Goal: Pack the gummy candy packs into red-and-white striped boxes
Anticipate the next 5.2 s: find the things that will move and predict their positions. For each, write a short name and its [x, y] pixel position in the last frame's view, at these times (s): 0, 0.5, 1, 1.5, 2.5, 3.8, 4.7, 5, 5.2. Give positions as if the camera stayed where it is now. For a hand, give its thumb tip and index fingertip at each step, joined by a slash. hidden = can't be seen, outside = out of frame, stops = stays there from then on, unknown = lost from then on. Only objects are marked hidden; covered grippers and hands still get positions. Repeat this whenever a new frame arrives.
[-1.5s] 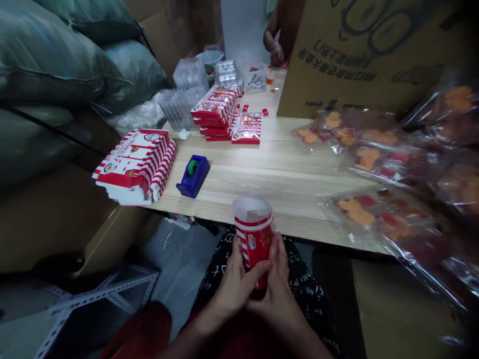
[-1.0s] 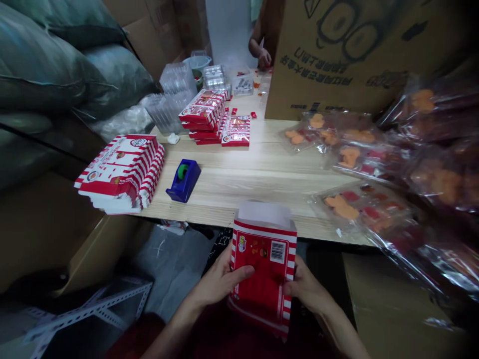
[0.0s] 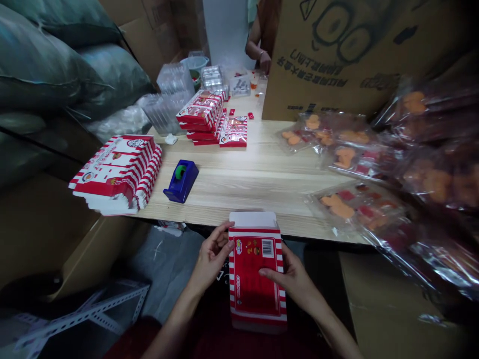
red-and-white striped box: [257, 273] [254, 282] [258, 288] [261, 291] [263, 290] [264, 291] [263, 296] [262, 294] [262, 290]
left hand: [234, 243]/[234, 225] [231, 245]/[234, 237] [234, 238]/[236, 244] [240, 240]/[241, 227] [251, 240]/[255, 236] [248, 244]/[256, 238] [241, 258]/[252, 243] [242, 254]/[252, 241] [243, 253]/[250, 240]
right hand: [263, 268]/[266, 240] [276, 243]/[268, 241] [270, 233]/[270, 234] [273, 241]/[268, 224] [270, 240]/[263, 236] [275, 244]/[263, 238] [277, 254]/[265, 245] [272, 255]/[261, 246] [272, 252]/[261, 246]

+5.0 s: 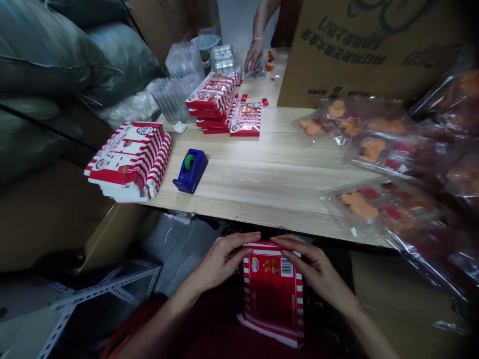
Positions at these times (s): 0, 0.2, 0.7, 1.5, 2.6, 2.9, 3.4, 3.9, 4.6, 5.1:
red-and-white striped box: [272, 289] [273, 286] [273, 291] [277, 291] [266, 274] [265, 270] [259, 271] [247, 260] [238, 272] [239, 272]
left hand: [252, 248]/[263, 235] [253, 246]/[261, 234] [254, 249]/[259, 238] [265, 252]/[271, 237] [248, 241]/[251, 230] [211, 205]/[197, 186] [184, 173]/[182, 179] [179, 187]/[178, 193] [235, 250]/[240, 265] [236, 249]/[228, 270]
right hand: [284, 251]/[272, 241] [285, 248]/[272, 241] [282, 249]/[272, 244] [287, 249]/[279, 242] [295, 248]/[283, 237] [285, 246]/[277, 240] [283, 257]/[271, 248] [272, 250]/[264, 242] [251, 264]/[234, 258] [256, 262]/[235, 250]

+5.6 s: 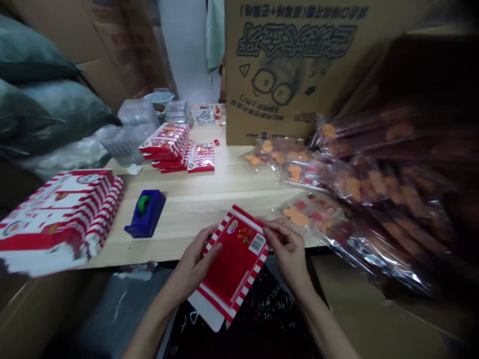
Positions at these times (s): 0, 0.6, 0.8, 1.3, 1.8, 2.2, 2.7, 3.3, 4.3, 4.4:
red-and-white striped box: [232, 262] [209, 211] [209, 211] [209, 211] [209, 211] [212, 215] [235, 229] stops
clear gummy candy pack: [310, 213] [310, 213] [310, 215] [278, 221] [202, 291] [121, 259] [165, 266] [166, 264] [183, 246] [183, 247]
left hand: [219, 250]/[222, 234] [282, 240]/[284, 209] [297, 234]/[308, 220] [287, 265]/[283, 231] [174, 301]/[176, 287] [117, 270]/[116, 263] [153, 275]/[155, 268] [146, 264]/[150, 262] [163, 250]/[165, 247] [164, 252]/[167, 249]
right hand: [263, 231]/[257, 225] [323, 255]/[320, 242] [339, 246]/[336, 242] [297, 237]/[295, 223] [232, 267]/[208, 230] [217, 236]/[189, 211] [229, 254]/[209, 214] [231, 253]/[210, 217] stops

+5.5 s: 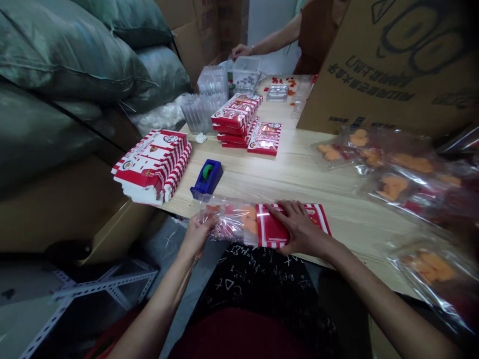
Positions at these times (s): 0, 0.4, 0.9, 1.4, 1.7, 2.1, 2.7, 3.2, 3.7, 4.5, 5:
red-and-white striped box: [290, 225] [287, 229] [286, 233] [275, 246] [263, 281] [281, 292] [291, 306] [280, 300] [282, 302] [280, 317] [280, 322]
clear gummy candy pack: [234, 221] [234, 226] [237, 227] [243, 223] [252, 245] [259, 253] [270, 265] [278, 275] [281, 277] [279, 274] hidden
left hand: [221, 219]/[220, 213] [231, 223]/[229, 219] [230, 222]/[227, 212] [246, 231]/[247, 213] [254, 249]/[267, 238] [279, 270]/[291, 271] [293, 302]/[309, 287] [250, 259]/[252, 258] [251, 259]/[259, 260] [264, 264]/[268, 259] [253, 278]/[264, 273]
right hand: [280, 246]/[266, 204] [274, 249]/[263, 206] [272, 252]/[262, 208] [253, 259]/[263, 211] [247, 285]/[284, 239] [289, 287]/[286, 264] [299, 296]/[302, 271] [298, 292]/[292, 282] [321, 282]/[310, 265] [305, 274]/[300, 273] [313, 297]/[296, 287]

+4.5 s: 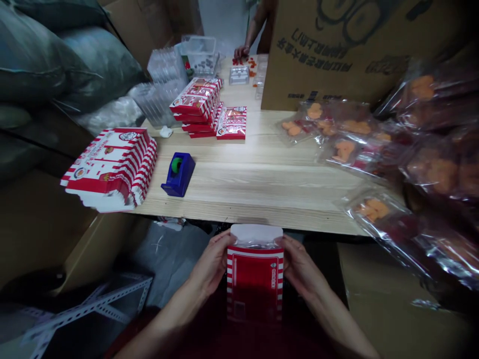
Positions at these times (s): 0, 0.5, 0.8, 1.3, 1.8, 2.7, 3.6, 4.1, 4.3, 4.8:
left hand: [240, 239]/[243, 234] [232, 254]/[242, 247] [237, 247]/[245, 243] [251, 242]/[260, 232] [253, 238]/[259, 236] [245, 242]/[253, 241] [234, 252]/[241, 253] [243, 254]/[252, 246] [240, 252]/[242, 238] [183, 189]/[165, 182]
right hand: [277, 238]/[274, 239] [284, 255]/[269, 251] [275, 251]/[267, 246] [268, 243]/[259, 237] [267, 239]/[259, 236] [273, 247]/[264, 240] [271, 258]/[256, 248] [267, 254]/[258, 244] [263, 249]/[252, 244] [269, 250]/[259, 244]

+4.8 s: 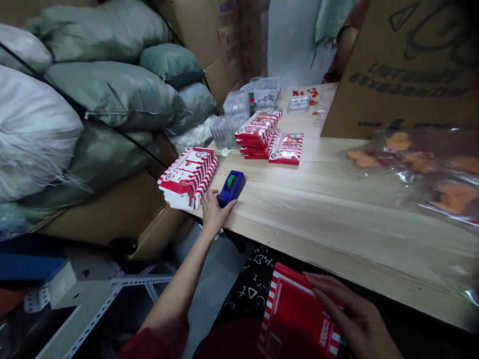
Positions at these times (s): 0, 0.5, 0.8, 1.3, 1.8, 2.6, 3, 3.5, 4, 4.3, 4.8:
red-and-white striped box: [301, 317] [296, 309] [295, 318] [292, 314] [289, 294] [310, 301] [319, 172] [288, 140] stops
blue tape dispenser: [231, 188] [237, 195] stops
flat red-and-white striped box: [186, 170] [186, 170] [186, 170] [186, 170] [186, 170] [186, 170] [186, 170] [184, 169] [201, 138] [309, 260] [314, 316]
left hand: [234, 202]/[222, 193] [231, 200]/[224, 201] [229, 195]/[225, 199] [223, 209]/[221, 213] [288, 272]/[260, 238] [281, 292]/[288, 276] [280, 194]/[298, 176] [196, 174]/[186, 170] [206, 173]/[203, 166] [278, 233]/[273, 207] [290, 266]/[287, 259]
right hand: [320, 294]/[307, 282] [313, 291]/[299, 281] [312, 297]/[298, 285] [310, 287]/[298, 275] [302, 293]/[301, 272] [378, 308]/[355, 273] [336, 176]/[334, 165] [296, 135]/[298, 134] [309, 177]/[300, 172] [342, 257]/[326, 232] [322, 291]/[307, 272]

